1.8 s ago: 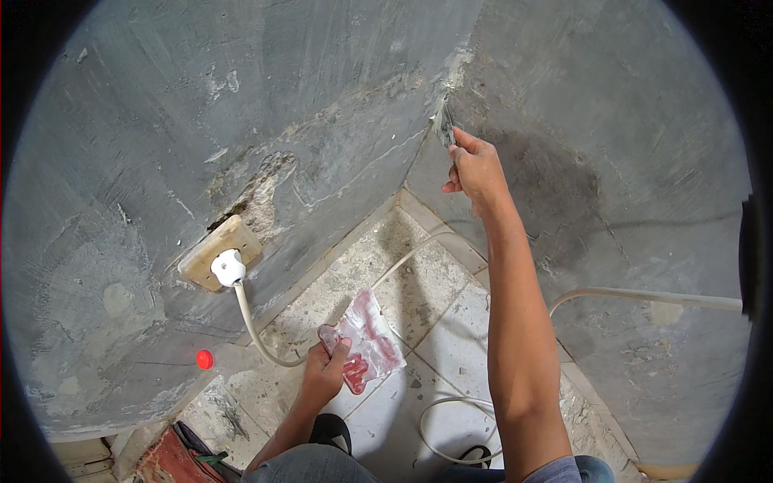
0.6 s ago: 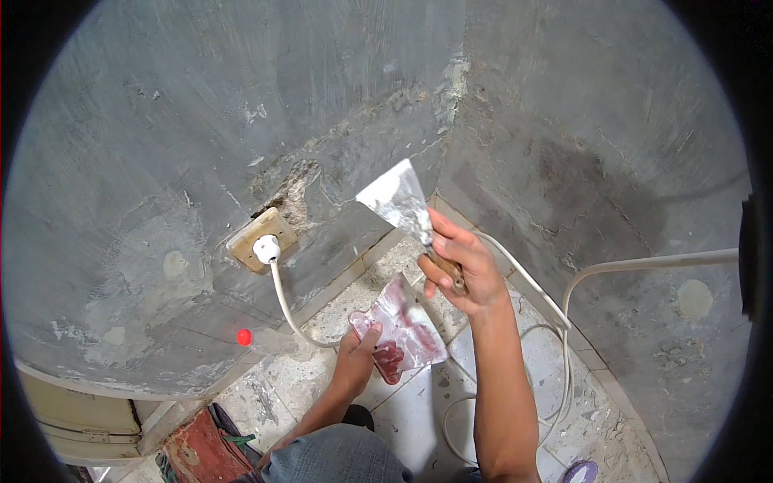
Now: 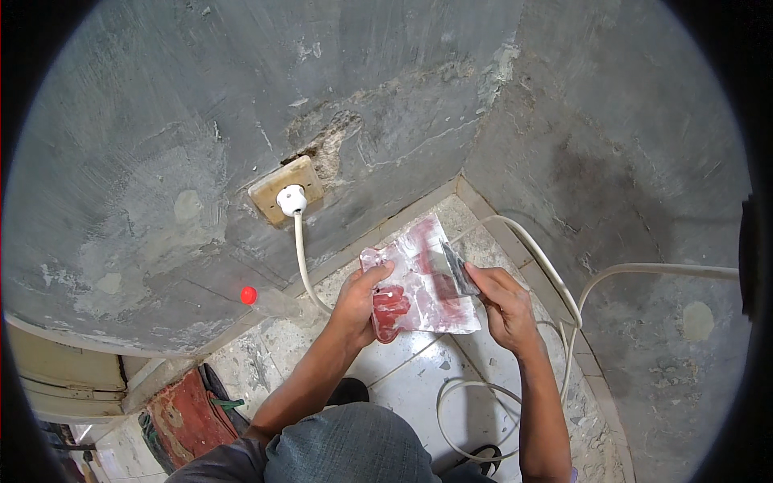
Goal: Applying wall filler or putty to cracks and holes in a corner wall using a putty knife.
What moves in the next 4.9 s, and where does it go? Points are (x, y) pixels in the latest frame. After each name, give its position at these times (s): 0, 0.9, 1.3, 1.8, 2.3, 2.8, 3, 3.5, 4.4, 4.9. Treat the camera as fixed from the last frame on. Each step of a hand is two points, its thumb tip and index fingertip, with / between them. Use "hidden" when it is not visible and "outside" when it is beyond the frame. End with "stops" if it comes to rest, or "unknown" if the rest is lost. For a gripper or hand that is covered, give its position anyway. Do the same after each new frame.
metal putty knife with wooden handle: (465, 278) (472, 309) (462, 311) (470, 305) (514, 190) (504, 127) (497, 124) (486, 116) (500, 129) (505, 130)
wide red plastic scraper: (414, 283) (395, 244) (419, 285) (419, 275) (404, 275) (392, 281) (390, 282) (394, 286) (400, 298) (395, 299)
left hand: (388, 263)/(392, 264) (379, 257)/(392, 256) (406, 295)/(417, 282) (395, 298)/(416, 277) (390, 292)/(395, 283) (382, 286)/(383, 304) (381, 287)/(381, 304) (384, 291)/(384, 308) stops
right hand: (486, 294)/(470, 264) (485, 317)/(475, 325) (470, 310)/(459, 314) (482, 303)/(475, 317) (521, 192)/(506, 190) (506, 126)/(506, 119) (495, 120)/(500, 116) (482, 116)/(492, 111) (496, 130)/(501, 126) (508, 135)/(508, 128)

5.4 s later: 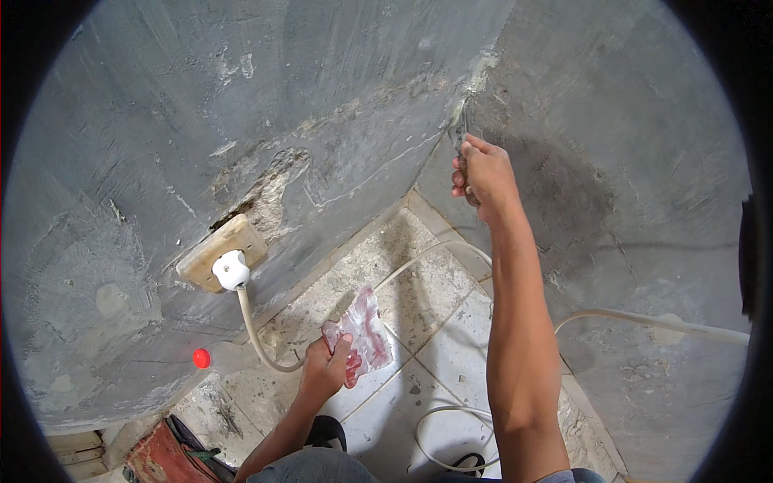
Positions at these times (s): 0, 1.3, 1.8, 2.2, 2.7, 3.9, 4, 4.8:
metal putty knife with wooden handle: (464, 142) (458, 125) (464, 137) (475, 146) (469, 144) (427, 158) (404, 163) (436, 115)
wide red plastic scraper: (359, 337) (365, 340) (358, 341) (359, 340) (359, 341) (369, 348) (376, 348) (362, 349)
left hand: (346, 337)/(349, 354) (352, 340)/(352, 356) (345, 340)/(346, 357) (345, 339)/(345, 356) (346, 340)/(346, 356) (356, 345)/(356, 362) (362, 344)/(362, 361) (350, 346)/(354, 359)
right hand: (464, 144)/(465, 135) (440, 131)/(432, 138) (464, 141)/(466, 131) (479, 149)/(477, 140) (475, 144)/(474, 134) (437, 168)/(432, 155) (417, 183)/(412, 167) (431, 133)/(434, 117)

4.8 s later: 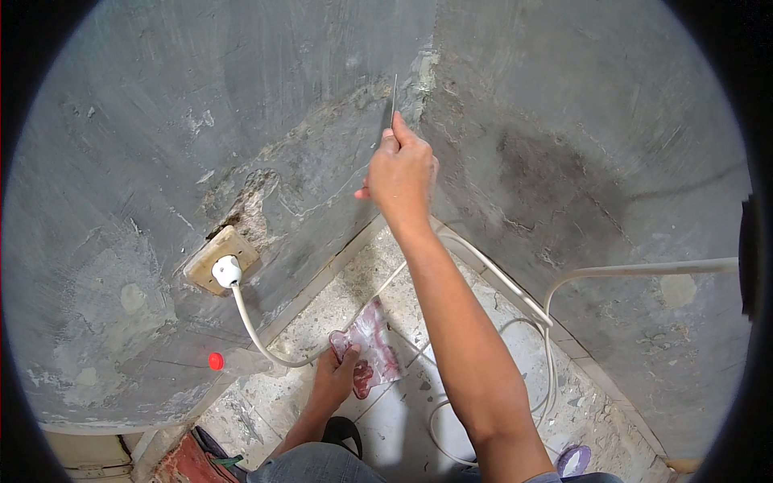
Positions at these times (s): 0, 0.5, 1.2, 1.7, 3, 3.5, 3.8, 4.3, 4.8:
metal putty knife with wooden handle: (393, 121) (409, 139) (387, 129) (400, 195) (462, 291) (366, 172) (372, 122) (388, 107) (377, 125)
wide red plastic scraper: (366, 348) (372, 346) (369, 346) (364, 339) (364, 331) (346, 361) (352, 360) (347, 362) (350, 369)
left hand: (354, 345)/(360, 358) (356, 343)/(362, 351) (353, 344)/(360, 352) (343, 337)/(350, 340) (337, 322)/(340, 321) (327, 351)/(326, 350) (340, 349)/(343, 348) stops
right hand: (388, 138)/(394, 123) (405, 148)/(403, 129) (398, 148)/(395, 127) (421, 203)/(398, 185) (468, 303)/(460, 281) (363, 183)/(371, 162) (376, 131)/(378, 117) (378, 125)/(381, 113) (370, 137)/(387, 116)

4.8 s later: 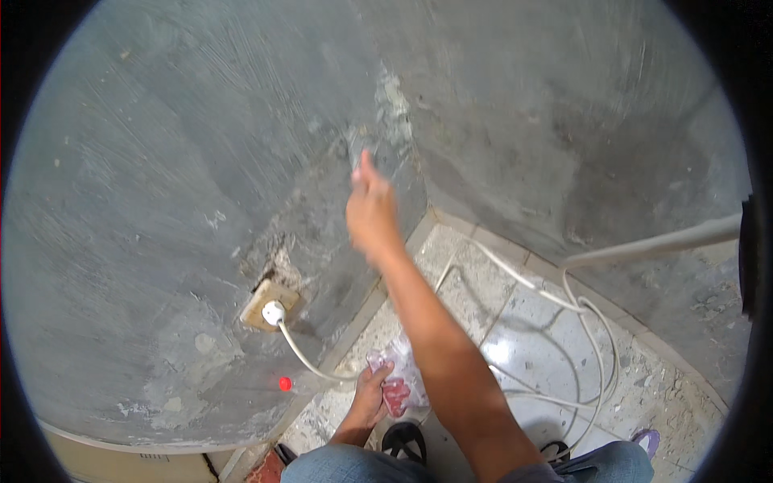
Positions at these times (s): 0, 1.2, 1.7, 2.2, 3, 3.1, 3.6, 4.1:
metal putty knife with wooden handle: (359, 159) (393, 138) (399, 138) (402, 139) (410, 150) (425, 153) stops
wide red plastic scraper: (397, 376) (407, 369) (410, 368) (408, 367) (406, 372) (404, 372) (415, 371) (415, 371)
right hand: (355, 173)/(367, 147) (391, 149)/(399, 140) (398, 150)/(406, 141) (402, 153)/(406, 147) (412, 145)/(414, 142) (427, 141)/(423, 145) (426, 155)/(420, 148) (419, 150)/(412, 146)

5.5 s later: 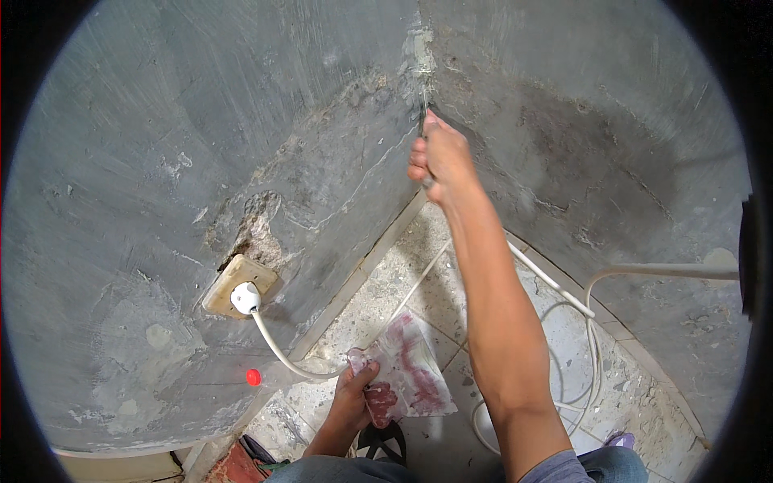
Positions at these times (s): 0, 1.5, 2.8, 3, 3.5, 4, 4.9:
metal putty knife with wooden handle: (426, 127) (441, 129) (423, 142) (438, 140) (433, 144) (381, 202) (484, 230)
wide red plastic scraper: (401, 371) (403, 371) (401, 372) (402, 370) (398, 373) (408, 371) (382, 327)
left hand: (373, 365)/(380, 362) (374, 363)/(385, 358) (374, 366)/(385, 357) (372, 363)/(381, 355) (370, 364)/(377, 358) (381, 361)/(388, 360) (347, 322)/(354, 316)
right hand: (431, 121)/(425, 115) (442, 119)/(432, 112) (426, 126)/(420, 118) (432, 128)/(422, 118) (433, 135)/(424, 127) (386, 186)/(378, 176) (510, 224)/(494, 214)

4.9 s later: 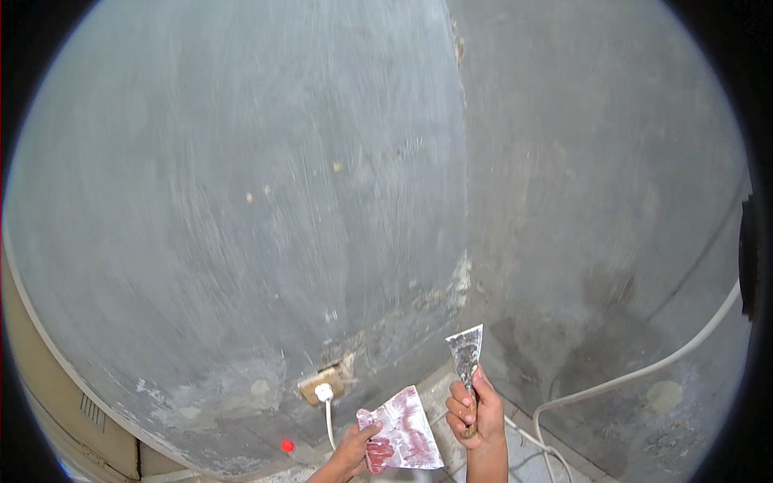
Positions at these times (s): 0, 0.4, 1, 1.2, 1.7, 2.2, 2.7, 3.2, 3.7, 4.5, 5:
metal putty knife with wooden handle: (466, 374) (472, 376) (480, 341) (487, 257) (490, 206) (474, 189) (467, 176) (419, 126) (375, 163) (416, 125) (470, 162)
wide red plastic scraper: (399, 435) (350, 406) (318, 277) (317, 268) (309, 280) (314, 249) (315, 226) (313, 163) (295, 168) (287, 235) (301, 350)
left hand: (378, 425)/(382, 425) (328, 395)/(336, 393) (295, 259)/(305, 269) (294, 252)/(308, 260) (285, 266)/(297, 274) (285, 238)/(297, 249) (282, 217)/(294, 231) (287, 161)/(307, 170) (295, 163)/(318, 165) (261, 251)/(281, 235) (279, 357)/(292, 368)
right hand: (480, 373)/(472, 367) (487, 380)/(474, 375) (500, 327)/(482, 334) (495, 245)/(485, 254) (489, 200)/(491, 207) (476, 185)/(480, 193) (466, 172)/(468, 182) (437, 104)/(417, 141) (396, 142)/(380, 171) (436, 114)/(415, 127) (484, 170)/(466, 157)

